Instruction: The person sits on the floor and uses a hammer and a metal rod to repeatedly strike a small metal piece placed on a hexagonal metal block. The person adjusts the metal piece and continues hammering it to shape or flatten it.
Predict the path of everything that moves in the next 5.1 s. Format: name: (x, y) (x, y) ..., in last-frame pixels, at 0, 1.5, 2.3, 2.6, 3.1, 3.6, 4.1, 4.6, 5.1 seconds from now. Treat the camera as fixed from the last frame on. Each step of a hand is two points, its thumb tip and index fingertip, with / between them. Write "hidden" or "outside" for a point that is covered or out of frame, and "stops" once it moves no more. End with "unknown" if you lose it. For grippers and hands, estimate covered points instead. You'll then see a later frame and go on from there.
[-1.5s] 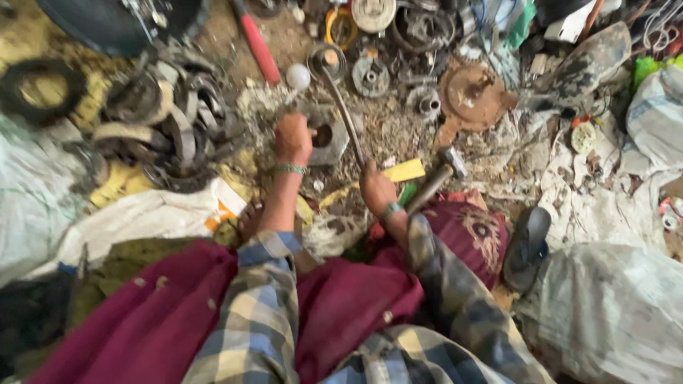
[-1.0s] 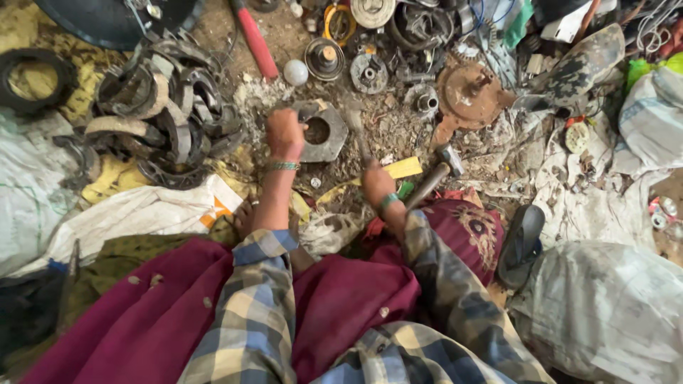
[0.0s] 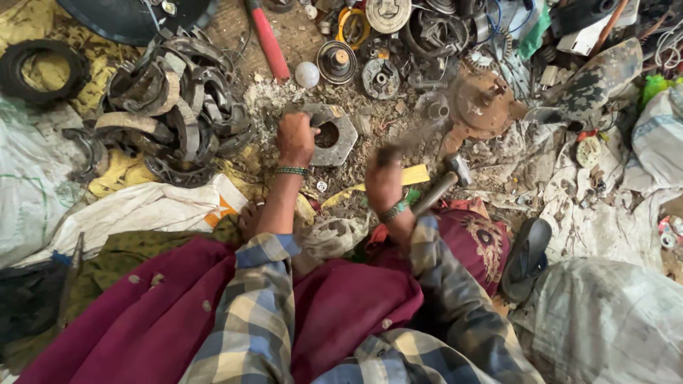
curved metal chopping blade: (418, 130) (430, 81) (334, 118) (439, 86) (378, 88) (380, 96) (370, 97) (365, 102) (363, 104)
left hand: (317, 128)/(309, 126) (311, 127)/(303, 125) (312, 127)/(307, 126) (312, 123)/(306, 124) (310, 124)/(306, 127) (307, 128)/(303, 130) (309, 123)/(307, 127) stops
right hand: (373, 152)/(376, 157) (390, 155)/(402, 146) (357, 168)/(365, 163) (390, 156)/(403, 149) (371, 164)/(382, 161) (375, 163)/(387, 160) (371, 165)/(384, 154) (364, 163)/(377, 151) (363, 159)/(376, 153)

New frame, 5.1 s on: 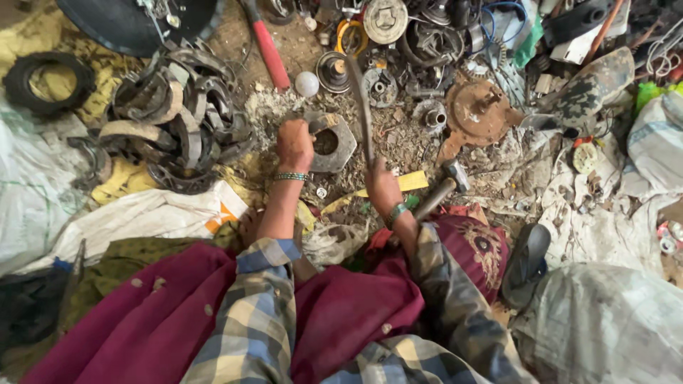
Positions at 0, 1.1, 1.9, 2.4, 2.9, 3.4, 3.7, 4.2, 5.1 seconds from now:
curved metal chopping blade: (364, 112) (365, 105) (378, 132) (360, 136) (360, 131) (342, 144) (388, 88) (371, 90) (355, 112)
left hand: (307, 128)/(306, 133) (305, 130)/(300, 130) (313, 136)/(301, 130) (303, 141)/(296, 120) (298, 131)/(295, 131) (299, 129)/(295, 128) (303, 136)/(295, 134) (312, 135)/(301, 130) (309, 133)/(302, 128)
right hand: (364, 166)/(377, 159) (368, 168)/(382, 158) (375, 187)/(382, 189) (366, 187)/(374, 184) (367, 187)/(375, 180) (356, 184)/(365, 176) (371, 177)/(382, 164) (368, 171)/(379, 160) (370, 167)/(376, 163)

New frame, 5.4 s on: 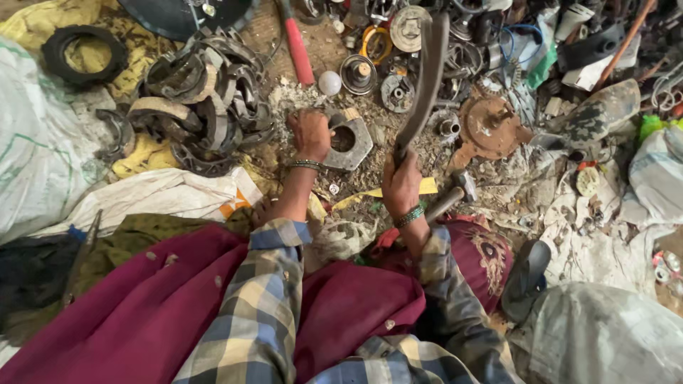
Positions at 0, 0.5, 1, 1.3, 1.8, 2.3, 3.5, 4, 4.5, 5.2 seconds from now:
curved metal chopping blade: (428, 87) (410, 81) (397, 94) (365, 126) (368, 129) (363, 134) (365, 120) (339, 127) (332, 129) (371, 87)
small curved metal brake shoe: (336, 118) (331, 117) (332, 118) (332, 119) (332, 114) (309, 99) (307, 117) stops
left hand: (326, 120)/(323, 115) (324, 126)/(318, 125) (332, 129)/(305, 111) (330, 129)/(316, 113) (345, 132)/(331, 121) (322, 108)/(312, 89) (306, 112)/(306, 114) (313, 118)/(307, 120) (311, 118)/(305, 119) (310, 121)/(301, 119)
right hand: (391, 159)/(402, 149) (390, 163)/(401, 154) (391, 168)/(400, 161) (374, 174)/(384, 171) (375, 181)/(383, 177) (370, 184)/(379, 179) (366, 184)/(375, 175) (350, 186)/(358, 177) (344, 188)/(354, 178) (364, 175)/(374, 167)

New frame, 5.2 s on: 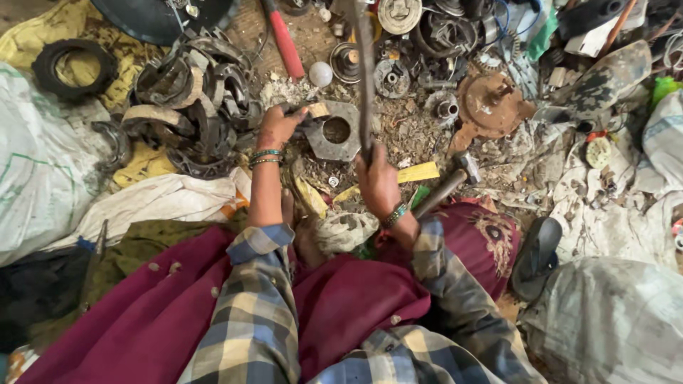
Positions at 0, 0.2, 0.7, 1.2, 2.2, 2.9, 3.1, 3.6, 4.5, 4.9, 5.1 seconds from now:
curved metal chopping blade: (366, 73) (361, 93) (423, 94) (451, 114) (472, 94) (346, 111) (349, 96) (335, 100) (350, 115) (358, 101) (387, 114)
small curved metal brake shoe: (306, 112) (308, 111) (311, 113) (313, 113) (305, 112) (305, 109) (303, 109) (308, 111) (306, 113) (300, 107) (327, 105)
left hand: (307, 112)/(299, 111) (309, 111)/(299, 110) (312, 112)/(306, 110) (314, 111)/(305, 111) (302, 109)/(296, 111) (303, 109)/(294, 110) (301, 107)/(297, 104) (304, 107)/(299, 106) (303, 113)/(296, 115) (298, 103)/(296, 104) (315, 105)/(316, 107)
right hand: (365, 163)/(375, 154) (358, 159)/(369, 153) (370, 152)/(380, 146) (373, 148)/(374, 151) (379, 156)/(384, 152) (355, 155)/(363, 154) (355, 164)/(366, 161) (347, 164)/(360, 156) (349, 158)/(361, 153) (366, 172)/(375, 166) (385, 176)/(394, 175)

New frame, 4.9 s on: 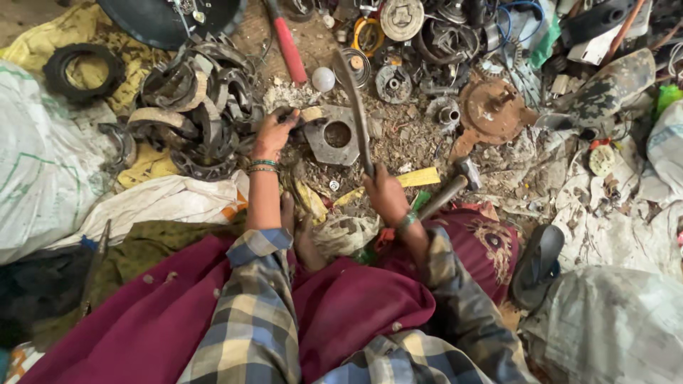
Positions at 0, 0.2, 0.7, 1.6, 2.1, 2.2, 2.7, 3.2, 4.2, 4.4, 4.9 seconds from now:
curved metal chopping blade: (357, 109) (387, 122) (366, 127) (455, 129) (436, 93) (426, 112) (423, 124) (454, 118) (462, 103) (357, 122) (370, 137)
small curved metal brake shoe: (301, 115) (328, 113) (330, 134) (336, 132) (338, 133) (337, 134) stops
left hand: (298, 111)/(297, 112) (315, 113)/(317, 115) (331, 135)/(317, 123) (339, 142)/(331, 131) (339, 143)/(324, 141) (338, 143)/(323, 140) (341, 145)/(328, 141) (343, 146)/(330, 142) (341, 148)/(330, 145) (336, 136)/(333, 141) (338, 147)/(328, 144)
right hand: (366, 179)/(375, 174) (384, 183)/(393, 183) (375, 189)/(385, 181) (391, 177)/(400, 171) (395, 171)/(403, 165) (387, 169)/(395, 167) (386, 173)/(397, 169) (398, 168)/(408, 161) (402, 161)/(412, 160) (376, 176)/(387, 172) (374, 176)/(383, 174)

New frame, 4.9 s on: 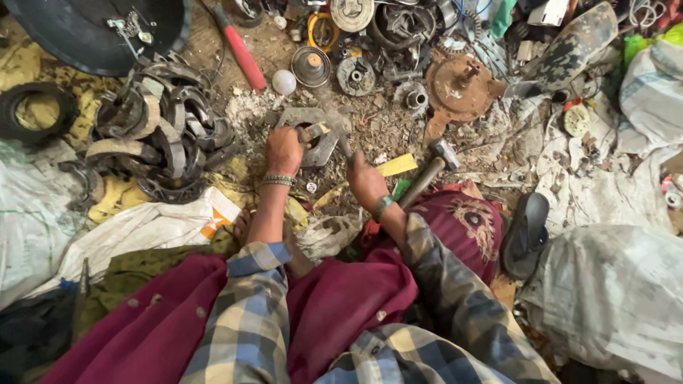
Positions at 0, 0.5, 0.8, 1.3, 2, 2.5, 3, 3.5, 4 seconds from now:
curved metal chopping blade: (339, 128) (333, 128) (336, 129) (381, 101) (339, 134) (341, 118) (366, 120) (385, 101) (395, 90)
right hand: (349, 167)/(358, 163) (352, 178)/(363, 170) (353, 178)/(363, 172) (360, 165)/(371, 158) (356, 173)/(365, 160) (351, 167)/(360, 162) (358, 163)/(369, 161) (366, 158)/(376, 152) (371, 151)/(378, 153)

